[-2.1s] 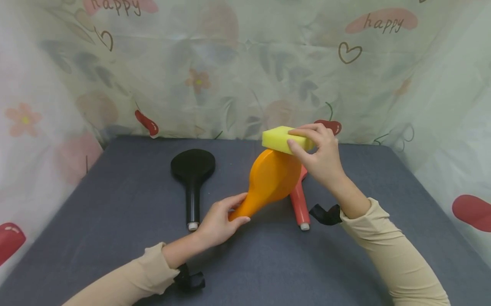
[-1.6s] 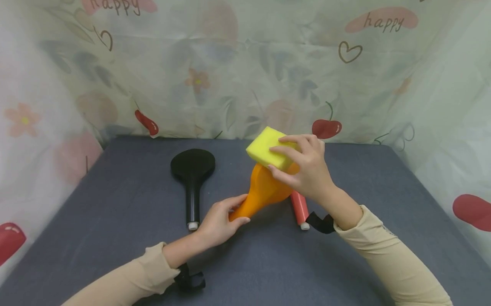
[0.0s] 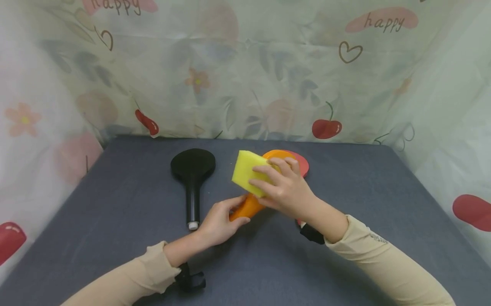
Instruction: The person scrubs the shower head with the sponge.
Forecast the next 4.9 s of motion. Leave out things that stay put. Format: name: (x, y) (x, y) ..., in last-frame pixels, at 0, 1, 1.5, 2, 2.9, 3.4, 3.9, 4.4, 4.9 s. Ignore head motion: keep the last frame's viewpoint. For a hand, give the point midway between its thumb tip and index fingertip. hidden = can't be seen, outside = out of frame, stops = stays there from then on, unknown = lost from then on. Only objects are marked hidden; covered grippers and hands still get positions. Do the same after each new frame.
orange shower head: (252, 205) (250, 200) (245, 177) (248, 179) (253, 200) (253, 202) (255, 200) (258, 192) (259, 190)
yellow sponge: (252, 173) (258, 175) (275, 165) (275, 166) (256, 172) (252, 173) (252, 173) (261, 158) (272, 151)
left hand: (251, 206) (249, 201) (243, 191) (247, 195) (256, 208) stops
right hand: (252, 187) (260, 187) (279, 178) (279, 177) (262, 184) (255, 187) (256, 185) (262, 171) (269, 164)

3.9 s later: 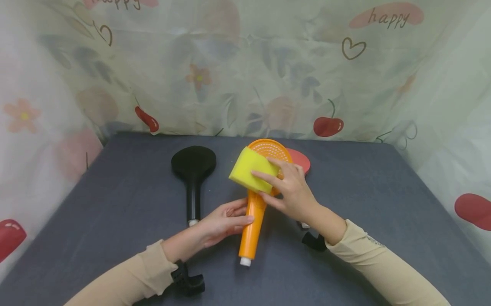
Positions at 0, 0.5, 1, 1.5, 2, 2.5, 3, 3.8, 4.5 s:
orange shower head: (256, 199) (259, 190) (260, 188) (256, 195) (259, 187) (256, 195) (258, 187) (256, 187) (253, 185)
yellow sponge: (253, 171) (263, 156) (273, 149) (258, 169) (278, 151) (262, 170) (272, 161) (271, 168) (276, 170)
right hand: (257, 183) (264, 169) (270, 162) (261, 182) (276, 163) (265, 183) (273, 173) (274, 181) (278, 182)

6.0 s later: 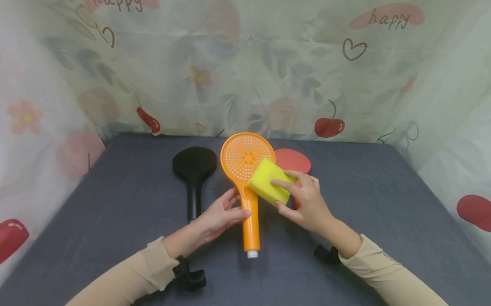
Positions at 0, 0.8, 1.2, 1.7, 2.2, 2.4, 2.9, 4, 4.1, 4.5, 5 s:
orange shower head: (245, 180) (243, 180) (242, 181) (241, 175) (244, 173) (245, 172) (243, 170) (236, 168) stops
yellow sponge: (270, 181) (264, 193) (262, 196) (259, 193) (249, 219) (250, 214) (250, 223) (252, 224) (252, 218) (256, 193) (254, 223)
left hand: (249, 197) (244, 189) (239, 180) (238, 178) (235, 172) (236, 171) (234, 169) (227, 165) stops
right hand: (274, 193) (269, 204) (267, 206) (263, 204) (256, 228) (257, 223) (257, 230) (259, 231) (260, 225) (264, 206) (264, 229)

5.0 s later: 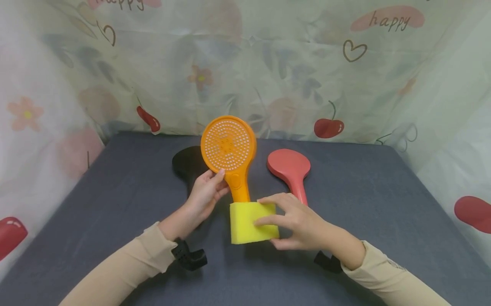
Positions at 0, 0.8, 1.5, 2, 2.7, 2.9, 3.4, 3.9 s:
yellow sponge: (253, 223) (251, 214) (252, 201) (255, 222) (252, 227) (255, 214) (254, 222) (256, 210)
left hand: (227, 168) (226, 167) (226, 168) (230, 169) (241, 176) (242, 178) (240, 176) (239, 175)
right hand: (262, 228) (260, 224) (262, 212) (264, 230) (262, 231) (264, 222) (262, 229) (265, 219)

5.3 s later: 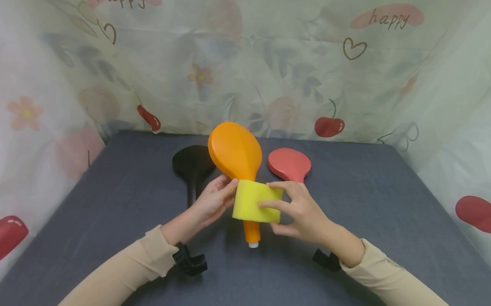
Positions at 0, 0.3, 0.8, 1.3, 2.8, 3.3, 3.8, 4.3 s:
yellow sponge: (257, 201) (257, 201) (253, 211) (252, 216) (254, 196) (252, 209) (253, 196) (250, 217)
left hand: (242, 177) (243, 177) (239, 172) (238, 172) (233, 170) (231, 167) (233, 170) (228, 165)
right hand: (265, 213) (265, 212) (262, 222) (259, 224) (262, 208) (261, 218) (257, 205) (256, 224)

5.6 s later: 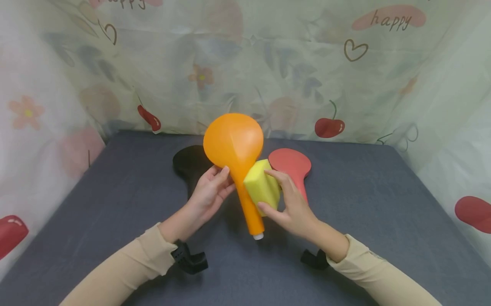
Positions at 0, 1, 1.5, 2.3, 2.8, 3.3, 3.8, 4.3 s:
orange shower head: (239, 162) (237, 159) (223, 144) (218, 142) (213, 145) (212, 149) (210, 151) (208, 152)
yellow sponge: (262, 186) (262, 187) (263, 197) (264, 198) (253, 205) (252, 208) (252, 210) (265, 194)
left hand: (231, 164) (231, 161) (217, 149) (212, 146) (207, 145) (205, 146) (202, 148) (201, 147)
right hand: (262, 188) (262, 179) (262, 187) (265, 187) (251, 210) (251, 215) (252, 216) (264, 198)

